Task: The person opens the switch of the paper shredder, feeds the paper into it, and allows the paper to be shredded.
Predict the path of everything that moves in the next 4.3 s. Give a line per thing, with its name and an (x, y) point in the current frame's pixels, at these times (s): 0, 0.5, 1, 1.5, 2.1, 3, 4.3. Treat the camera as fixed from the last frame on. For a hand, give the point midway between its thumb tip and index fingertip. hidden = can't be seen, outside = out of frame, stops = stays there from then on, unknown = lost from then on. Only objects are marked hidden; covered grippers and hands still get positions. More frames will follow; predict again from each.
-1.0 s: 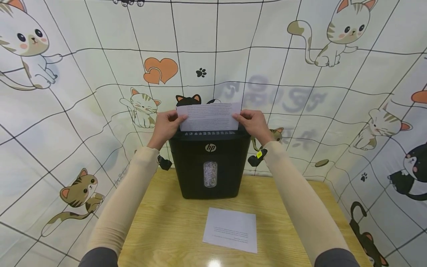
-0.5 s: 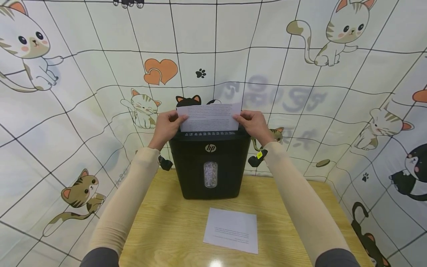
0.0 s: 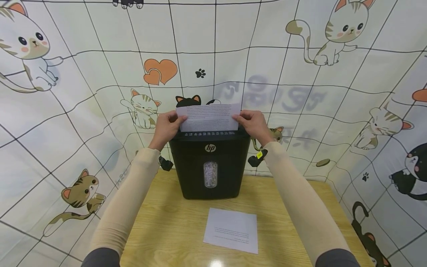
white printed paper sheet: (209, 118) (208, 122) (208, 126) (208, 128) hidden hidden hidden
left hand: (188, 116) (187, 122) (188, 118) (189, 122) (188, 136) (180, 166) (201, 203)
right hand: (235, 117) (234, 122) (233, 120) (235, 124) (249, 138) (261, 169) (255, 206)

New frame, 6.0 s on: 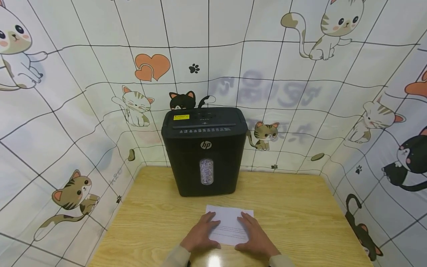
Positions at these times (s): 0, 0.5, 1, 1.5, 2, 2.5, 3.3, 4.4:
white printed paper sheet: (229, 225) (228, 227) (229, 228) (229, 228) (230, 227) (231, 222) (229, 218) (224, 196)
left hand: (223, 234) (223, 236) (224, 236) (223, 234) (225, 238) (219, 231) (211, 216) (206, 183)
right hand: (239, 232) (239, 233) (239, 235) (239, 240) (239, 242) (245, 235) (252, 218) (248, 184)

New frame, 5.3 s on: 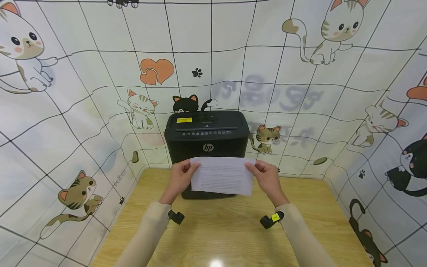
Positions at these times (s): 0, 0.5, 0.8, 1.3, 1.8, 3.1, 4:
white printed paper sheet: (222, 176) (218, 162) (215, 151) (212, 134) (208, 118) stops
left hand: (204, 164) (197, 153) (194, 142) (190, 125) (183, 106) (185, 107) (186, 113)
right hand: (248, 165) (245, 150) (244, 140) (242, 123) (236, 104) (231, 106) (231, 111)

